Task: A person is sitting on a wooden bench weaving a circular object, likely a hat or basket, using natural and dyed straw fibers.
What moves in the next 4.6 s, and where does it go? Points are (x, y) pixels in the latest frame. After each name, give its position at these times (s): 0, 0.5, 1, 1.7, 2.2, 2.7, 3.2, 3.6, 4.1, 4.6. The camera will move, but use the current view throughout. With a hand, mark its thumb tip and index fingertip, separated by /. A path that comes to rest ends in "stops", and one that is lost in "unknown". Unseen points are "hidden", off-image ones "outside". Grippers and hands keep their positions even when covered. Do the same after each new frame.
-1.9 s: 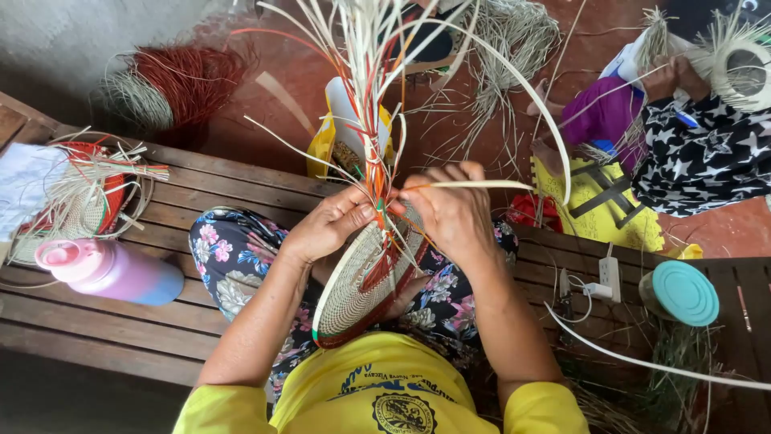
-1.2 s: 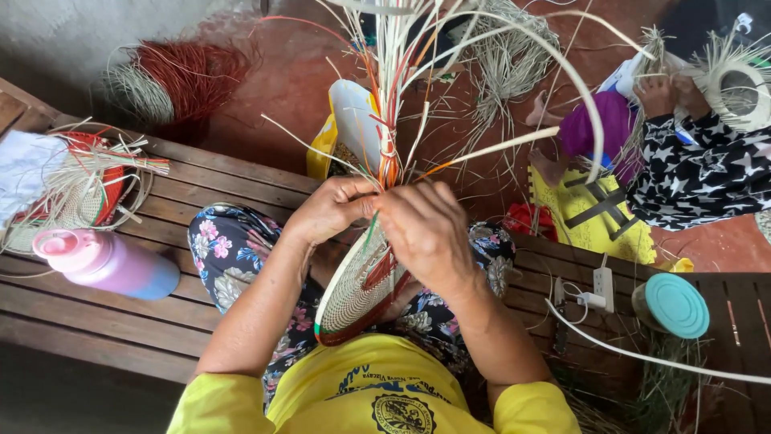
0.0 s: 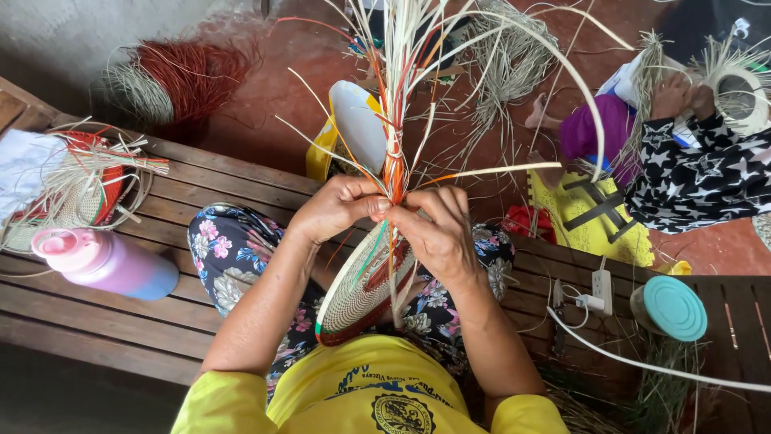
round woven straw piece with bundled fiber ends: (369, 272) (372, 266) (368, 268) (378, 261) stops
left hand: (391, 205)/(399, 195) (393, 197)/(386, 205) (391, 198)/(387, 204) (384, 211)/(400, 202) (387, 217)/(395, 209) (385, 208)/(392, 202) (383, 202)/(395, 201) (382, 204)/(394, 200) (386, 205)/(390, 210) (390, 213)/(388, 220)
right hand: (391, 216)/(385, 217) (407, 200)/(402, 195) (373, 229)/(359, 229) (386, 228)/(385, 212) (383, 195)/(375, 197) (381, 191)/(384, 178) (393, 188)/(390, 189) (391, 187)/(393, 190) (381, 258)/(368, 254) (389, 231)/(384, 214)

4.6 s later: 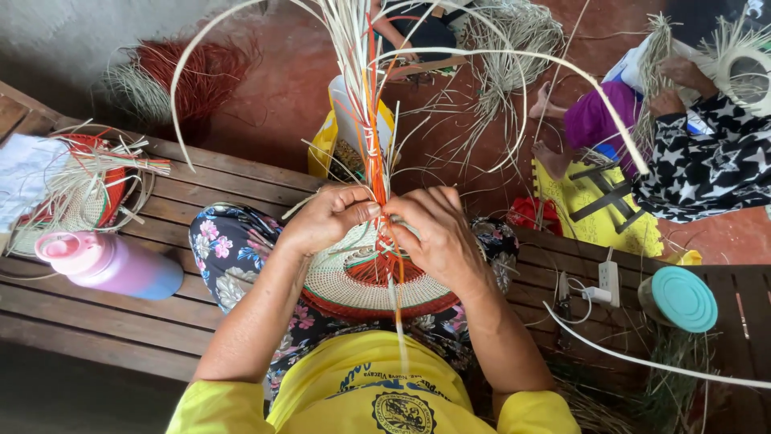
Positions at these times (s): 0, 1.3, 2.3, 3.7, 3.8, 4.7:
round woven straw piece with bundled fiber ends: (381, 259) (381, 259) (395, 252) (407, 270) stops
left hand: (388, 210)/(387, 217) (377, 198)/(370, 213) (373, 194)/(381, 194) (397, 206)/(406, 196) (394, 199)/(396, 204) (397, 204)/(403, 201)
right hand: (388, 228)/(381, 211) (385, 203)/(386, 207) (428, 263)/(402, 236) (391, 195)/(388, 171) (379, 191)/(381, 173) (394, 193)/(403, 195)

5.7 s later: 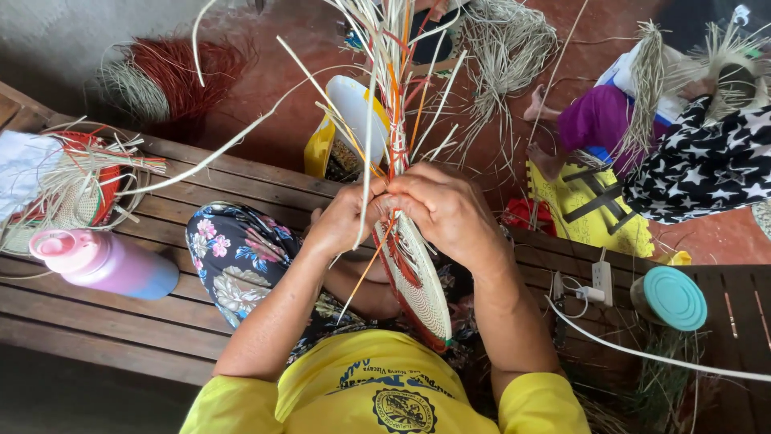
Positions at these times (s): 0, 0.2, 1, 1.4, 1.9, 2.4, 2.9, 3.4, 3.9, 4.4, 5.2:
round woven straw piece with bundled fiber ends: (411, 268) (413, 266) (405, 264) (406, 264) (363, 240) (373, 262) stops
left hand: (398, 193)/(404, 197) (400, 195)/(403, 199) (388, 198)/(391, 206) (391, 202)/(399, 184) (350, 159)/(352, 168) (381, 200)/(395, 192) (394, 217)/(408, 202) (404, 209)/(407, 197) (408, 204)/(415, 194) (403, 202)/(414, 198) (398, 204)/(407, 200)
right hand: (394, 195)/(384, 191) (410, 191)/(403, 191) (400, 214)/(380, 212) (392, 188)/(383, 187) (336, 280)/(317, 271) (405, 214)/(404, 207) (411, 175)/(404, 178) (404, 201)/(395, 176) (405, 201)/(397, 199) (384, 265)/(381, 266) (398, 224)/(385, 222)

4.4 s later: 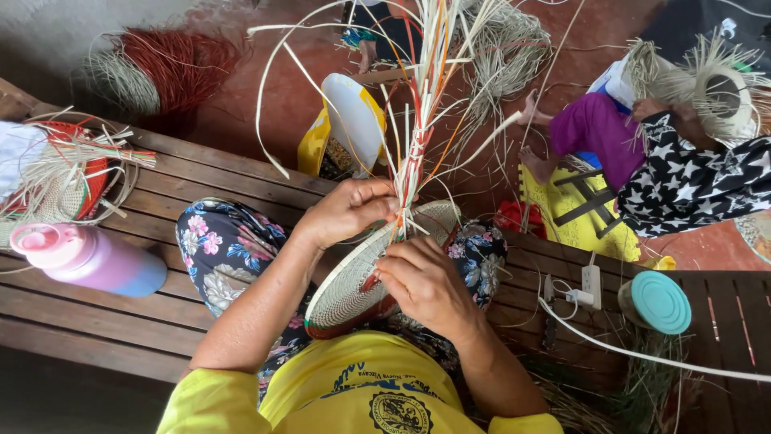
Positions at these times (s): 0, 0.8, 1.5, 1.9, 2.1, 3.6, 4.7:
left hand: (400, 205)/(411, 201) (395, 207)/(404, 202) (401, 212)/(391, 219) (401, 211)/(390, 218) (409, 212)/(407, 215) (422, 211)/(422, 206) (397, 206)/(404, 202)
right hand: (381, 268)/(377, 269) (395, 227)/(383, 225) (426, 207)/(408, 193) (428, 200)/(430, 177) (413, 202)/(426, 177) (432, 211)/(429, 211) (402, 204)/(395, 183)

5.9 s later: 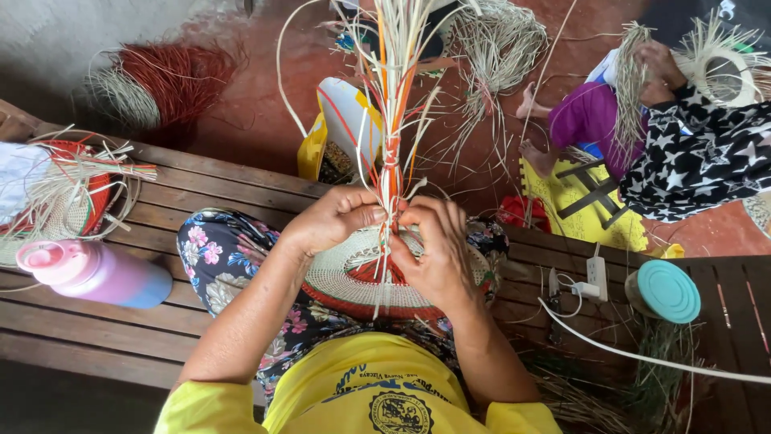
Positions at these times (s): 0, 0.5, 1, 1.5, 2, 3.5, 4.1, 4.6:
round woven straw piece with bundled fiber ends: (385, 263) (383, 264) (383, 265) (380, 264) (383, 266) (399, 274) (404, 275) (409, 276)
left hand: (388, 214)/(403, 201) (387, 212)/(399, 202) (394, 215)/(403, 205) (383, 203)/(387, 212) (382, 204)/(392, 202) (383, 208)/(386, 215) (386, 208)/(396, 196) (388, 210)/(402, 200)
right hand: (394, 237)/(400, 225) (387, 225)/(376, 217) (396, 199)/(383, 198) (384, 224)/(381, 220) (394, 235)/(392, 220) (402, 211)/(398, 205) (419, 193)/(415, 191) (393, 213)/(389, 213)

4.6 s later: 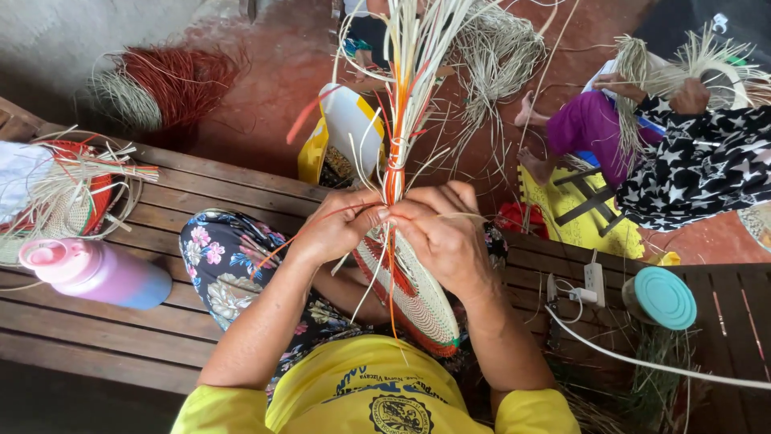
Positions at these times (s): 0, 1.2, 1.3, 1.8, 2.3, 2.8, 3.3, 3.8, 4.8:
round woven straw piece with bundled fiber ends: (410, 277) (404, 283) (406, 284) (402, 282) (391, 261) (380, 253) (364, 231) (372, 272) (372, 272)
left hand: (389, 213)/(402, 202) (387, 220)/(400, 212) (388, 217)/(401, 205) (387, 212)/(396, 210) (382, 205)/(390, 203) (347, 183)/(338, 163) (367, 166)/(362, 181) (389, 212)/(385, 227) (394, 209)/(403, 201)
right hand: (394, 215)/(390, 214) (401, 209)/(389, 205) (393, 202)/(385, 200) (395, 215)/(391, 217) (407, 394)/(368, 398) outside (460, 348)/(429, 351) (412, 206)/(408, 206) (408, 211)/(392, 208)

